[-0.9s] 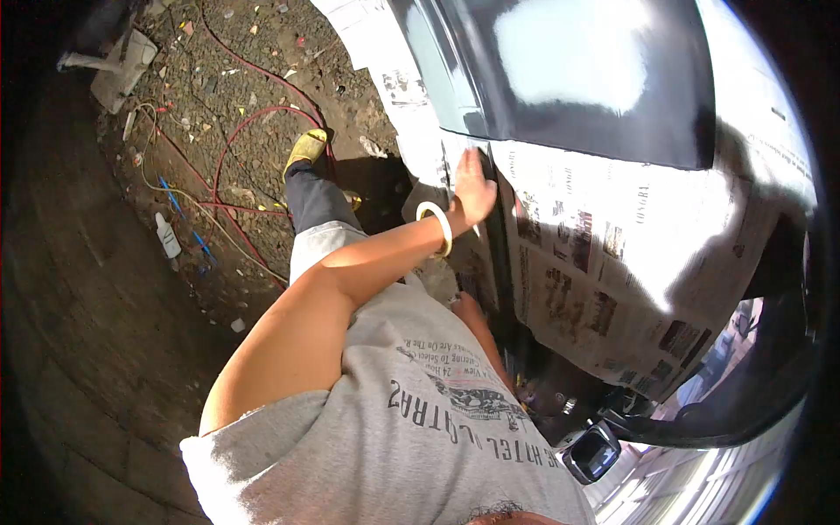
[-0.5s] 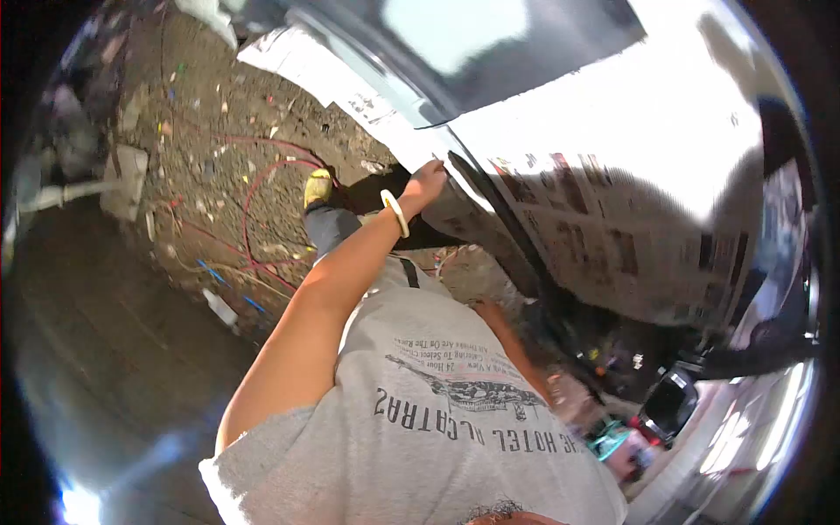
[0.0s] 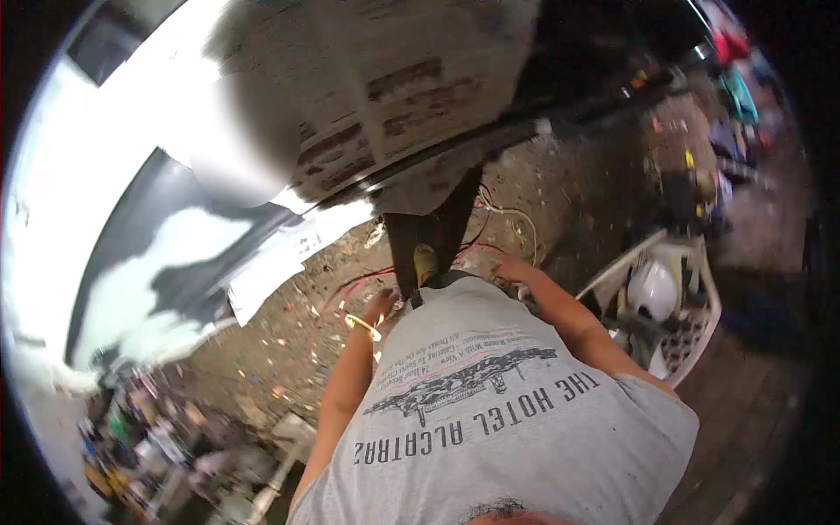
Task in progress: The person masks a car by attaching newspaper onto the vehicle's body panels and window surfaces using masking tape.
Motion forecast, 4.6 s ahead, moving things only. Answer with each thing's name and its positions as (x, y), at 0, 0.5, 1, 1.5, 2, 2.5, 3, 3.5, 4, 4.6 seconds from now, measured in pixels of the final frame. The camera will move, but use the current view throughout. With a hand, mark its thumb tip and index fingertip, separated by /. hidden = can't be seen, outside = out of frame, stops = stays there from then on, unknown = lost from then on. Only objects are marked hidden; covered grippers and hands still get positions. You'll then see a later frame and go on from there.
folded newspaper sheet: hidden (642, 335) (642, 335) (642, 335) (642, 335) (646, 334) (693, 345) (676, 337) (577, 332) (569, 344)
masking tape roll: hidden (506, 394) (506, 418) (545, 423) (662, 371) (670, 356) (719, 373) (698, 356) (650, 363) (640, 366)
left hand: (401, 293)/(396, 291) (379, 361)/(372, 355) (394, 353)/(384, 351) (428, 361)/(418, 356) (475, 375)/(464, 366) (512, 384)/(504, 379) (512, 360)/(507, 354) (678, 357)/(668, 362) (564, 335)/(562, 327) (566, 348)/(555, 347)
right hand: (496, 276)/(492, 272) (493, 382)/(490, 379) (487, 422)/(488, 417) (529, 422)/(531, 418) (648, 359)/(656, 359) (662, 350)/(662, 349) (711, 363)/(711, 365) (687, 358)/(688, 350) (640, 378)/(633, 375) (632, 381)/(624, 375)

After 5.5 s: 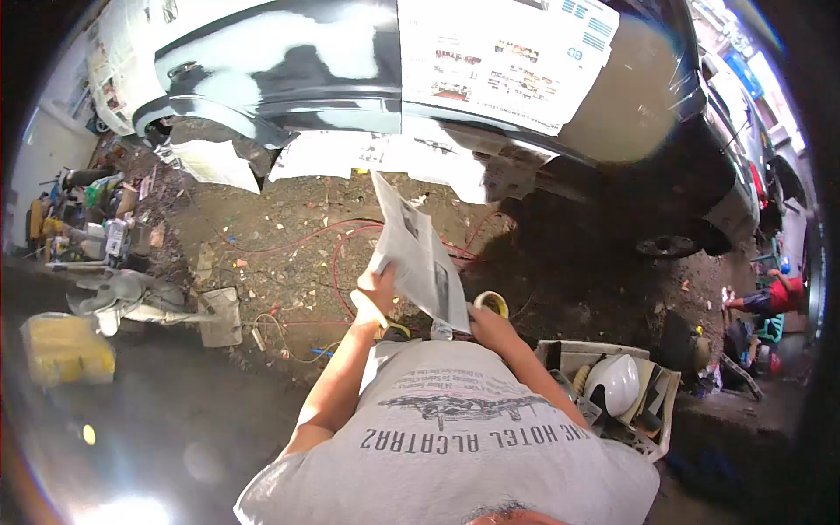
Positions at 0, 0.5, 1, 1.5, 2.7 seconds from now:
folded newspaper sheet: (417, 256) (329, 272) (332, 286) (325, 253) (204, 231)
left hand: (396, 273)/(390, 266) (311, 295)/(305, 310) (343, 273)/(336, 287) (327, 252)/(320, 268) (187, 240)/(191, 257)
right hand: (474, 323)/(470, 311) (479, 226)/(478, 227) (547, 143)/(547, 146) (550, 133)/(552, 138) (268, 169)/(279, 166)

